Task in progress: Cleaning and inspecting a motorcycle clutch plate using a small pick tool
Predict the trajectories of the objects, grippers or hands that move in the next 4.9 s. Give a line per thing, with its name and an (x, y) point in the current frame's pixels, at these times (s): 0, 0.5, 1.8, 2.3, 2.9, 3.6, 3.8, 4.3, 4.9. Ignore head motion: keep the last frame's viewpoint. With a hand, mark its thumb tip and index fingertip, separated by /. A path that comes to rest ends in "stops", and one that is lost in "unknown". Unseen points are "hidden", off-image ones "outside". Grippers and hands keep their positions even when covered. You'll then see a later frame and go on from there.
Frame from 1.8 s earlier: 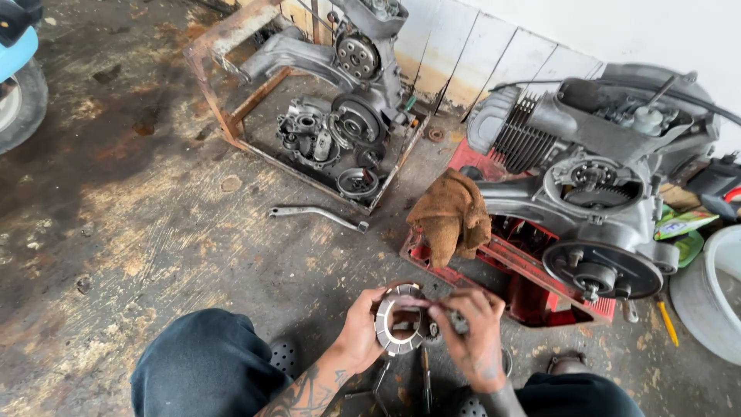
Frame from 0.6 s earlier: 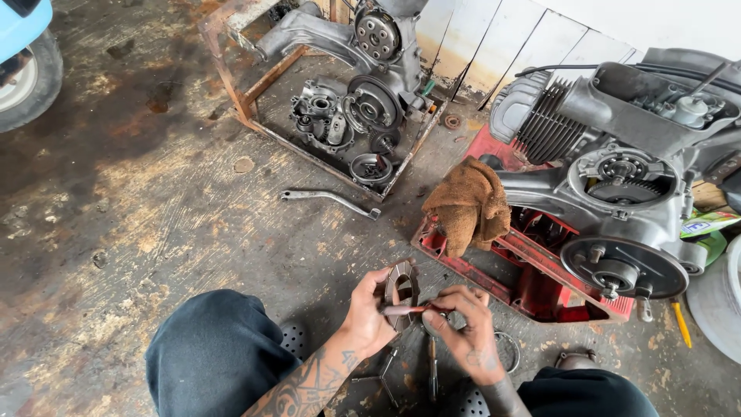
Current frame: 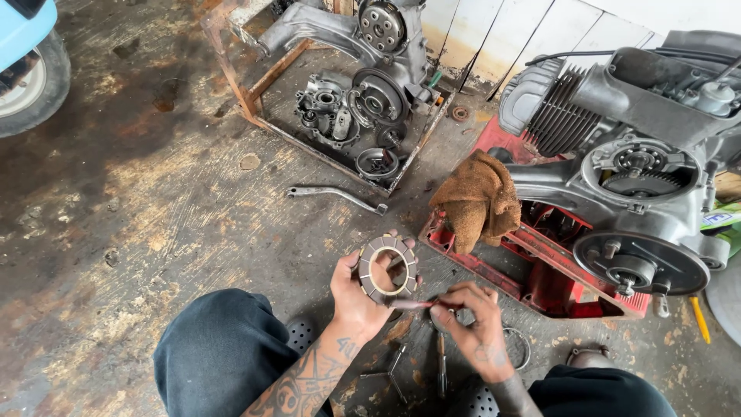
segmented clutch friction plate: (388, 269) (385, 267) (352, 295) (382, 324) (424, 328) (415, 341) (415, 334) (407, 326) (401, 326)
small pink-handled brush: (424, 305) (445, 289) (488, 371) (506, 367) stops
left hand: (356, 253)/(394, 233) (350, 243)/(396, 230) (336, 282)/(344, 270) (370, 294)/(380, 292) (391, 301)/(380, 288) (365, 306)/(366, 296) (374, 316)/(379, 307) (380, 321)/(380, 321) (377, 327)/(383, 323)
right hand: (429, 316)/(437, 306) (449, 300)/(457, 294) (490, 376)/(499, 375) (449, 334)/(450, 327) (449, 335)/(446, 334) (437, 356)/(433, 351) (438, 353)/(434, 348) (426, 349)/(424, 346) (420, 352)/(418, 350)

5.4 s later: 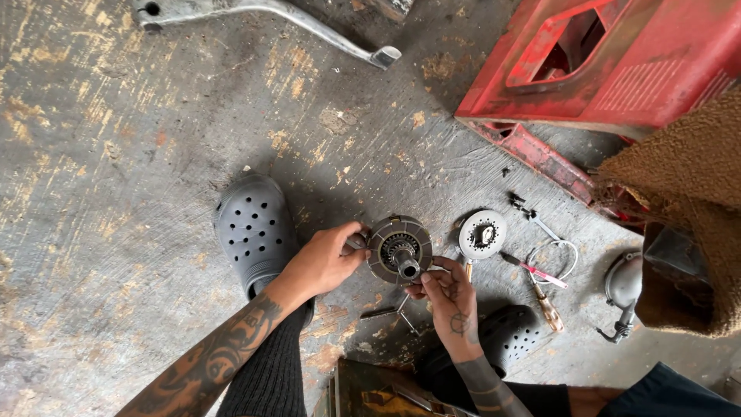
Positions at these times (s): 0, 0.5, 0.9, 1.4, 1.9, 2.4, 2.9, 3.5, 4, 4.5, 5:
segmented clutch friction plate: (399, 250) (399, 246) (403, 244) (405, 242) (401, 243) (416, 230) stops
steel clutch plate with inner teeth: (482, 234) (482, 234) (482, 234) (482, 234) (482, 234) (482, 234) (483, 222) (486, 223) (449, 302) (422, 267) (393, 258)
small pink-handled brush: (535, 271) (535, 271) (535, 271) (535, 271) (535, 271) (535, 271) (535, 271) (535, 271) (535, 271) (542, 247) (527, 249)
left hand: (366, 256)/(370, 243) (368, 256)/(370, 240) (368, 255)/(372, 241) (370, 255)/(372, 238) (367, 255)/(368, 245) (375, 246)/(372, 237) (361, 257)/(362, 228) (367, 272)/(368, 243) (411, 339)/(453, 249) (393, 306)/(418, 216) (365, 274)/(386, 198)
right hand: (429, 278)/(430, 261) (418, 292)/(432, 256) (414, 297)/(434, 255) (408, 301)/(433, 255) (399, 297)/(424, 245) (415, 284)/(438, 240) (456, 235)/(508, 210) (459, 233)/(519, 203) (442, 300)/(440, 244) (562, 251)/(569, 256) (547, 267)/(547, 255)

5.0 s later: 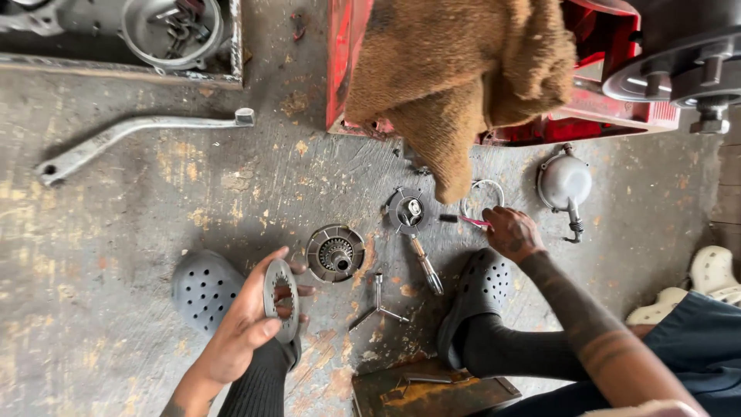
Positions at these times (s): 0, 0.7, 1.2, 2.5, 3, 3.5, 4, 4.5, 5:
steel clutch plate with inner teeth: (280, 301) hidden outside outside outside outside outside outside outside
small pink-handled brush: (471, 221) (357, 316) (333, 376) (295, 283) (304, 283) (317, 293) (319, 311) (331, 307) (340, 311)
left hand: (282, 323)/(290, 248) outside/(45, 287) outside/(170, 312) (279, 366)/(118, 345) (232, 408)/(131, 310) outside/(150, 295) outside/(154, 309) outside/(200, 313) outside/(245, 311)
right hand: (494, 228)/(488, 219) (386, 323)/(366, 310) (358, 360)/(370, 354) (324, 285)/(319, 286) (329, 286)/(327, 286) (333, 295)/(331, 293) (334, 311)/(329, 305) (345, 305)/(350, 291) (358, 305)/(350, 286)

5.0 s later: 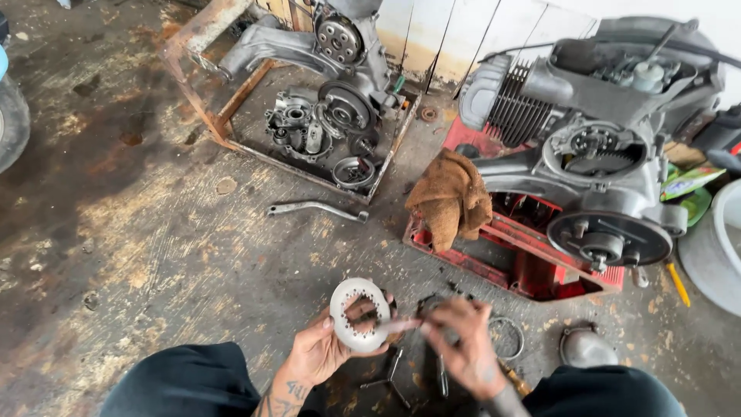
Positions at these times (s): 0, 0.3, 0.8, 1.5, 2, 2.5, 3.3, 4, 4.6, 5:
small pink-handled brush: (410, 324) (395, 343) (408, 335) (404, 311) (395, 321) (396, 321) (391, 330) (398, 336) (391, 323) (397, 330)
left hand: (337, 322)/(373, 289) (335, 320)/(370, 294) (335, 312)/(368, 305) (350, 332)/(353, 274) (372, 332)/(334, 277) (375, 328)/(335, 274) (373, 334)/(337, 275) (354, 335)/(352, 279) (365, 334)/(339, 273) (352, 334)/(356, 277)
right hand: (419, 332)/(418, 321) (408, 347)/(406, 339) (421, 344)/(419, 328) (420, 325)/(417, 322) (408, 333)/(400, 336) (407, 332)/(401, 334) (406, 340)/(398, 342) (404, 342)/(400, 345) (400, 334)/(395, 339) (404, 339)/(403, 337)

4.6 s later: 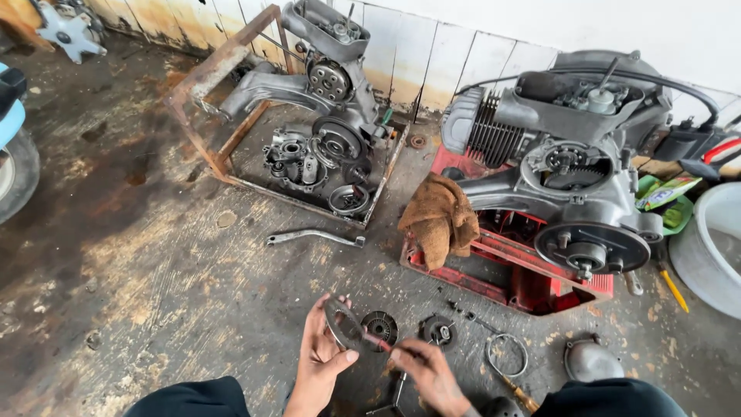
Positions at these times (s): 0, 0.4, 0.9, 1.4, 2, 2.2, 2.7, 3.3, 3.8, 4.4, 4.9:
steel clutch plate with inner teeth: (344, 327) (350, 330) (346, 337) (359, 343) (343, 332) (345, 336) (343, 333) (351, 329) (340, 330) (364, 352) (368, 350)
small pink-handled brush: (384, 345) (389, 350) (399, 344) (402, 345) (381, 362) (389, 362) (393, 364) (392, 355) (377, 356) (379, 364) (380, 356)
left hand: (357, 355)/(330, 296) (344, 354)/(346, 299) (329, 353)/(347, 304) (330, 346)/(360, 324) (352, 361)/(337, 300) (365, 364)/(331, 305) (360, 363)/(325, 303) (366, 367)/(335, 300) (355, 367)/(322, 302) (362, 376)/(357, 318) (364, 375)/(366, 318)
right hand: (394, 356)/(390, 362) (396, 358)/(396, 357) (409, 355)/(410, 347) (412, 353)/(411, 343) (393, 375)/(389, 379) (403, 373)/(399, 385) (407, 377)/(402, 376) (404, 368)/(402, 365) (386, 371)/(384, 375) (390, 371)/(388, 371) (389, 364)/(384, 365)

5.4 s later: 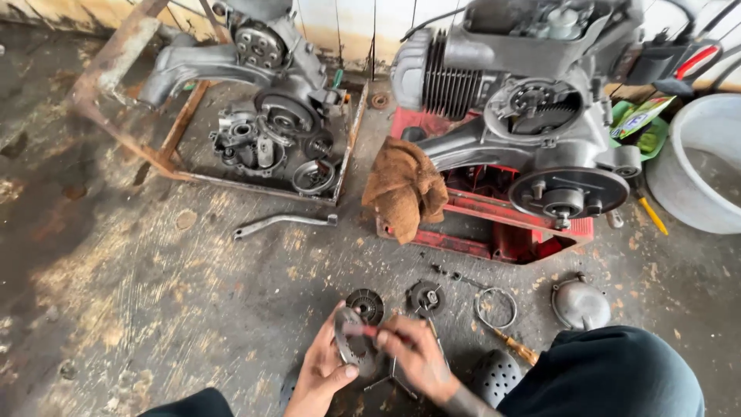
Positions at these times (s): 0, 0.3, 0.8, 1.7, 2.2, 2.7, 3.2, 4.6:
steel clutch plate with inner teeth: (355, 341) (359, 343) (350, 337) (354, 345) (328, 334) (325, 326) (342, 328) (357, 342)
small pink-handled brush: (370, 331) (376, 318) (369, 339) (379, 316) (370, 332) (367, 350) (371, 336) (372, 340)
left hand: (357, 370)/(345, 306) (363, 373)/(348, 309) (364, 364)/(339, 306) (355, 376)/(347, 301) (321, 359)/(320, 298) (337, 357)/(308, 295) (358, 361)/(328, 304) (364, 368)/(350, 303)
right hand: (380, 340)/(378, 343) (389, 327)/(384, 329) (379, 344)/(380, 350) (388, 325)/(385, 322) (380, 338)/(379, 338) (375, 356)/(377, 362) (381, 344)/(377, 347) (377, 346)/(377, 351)

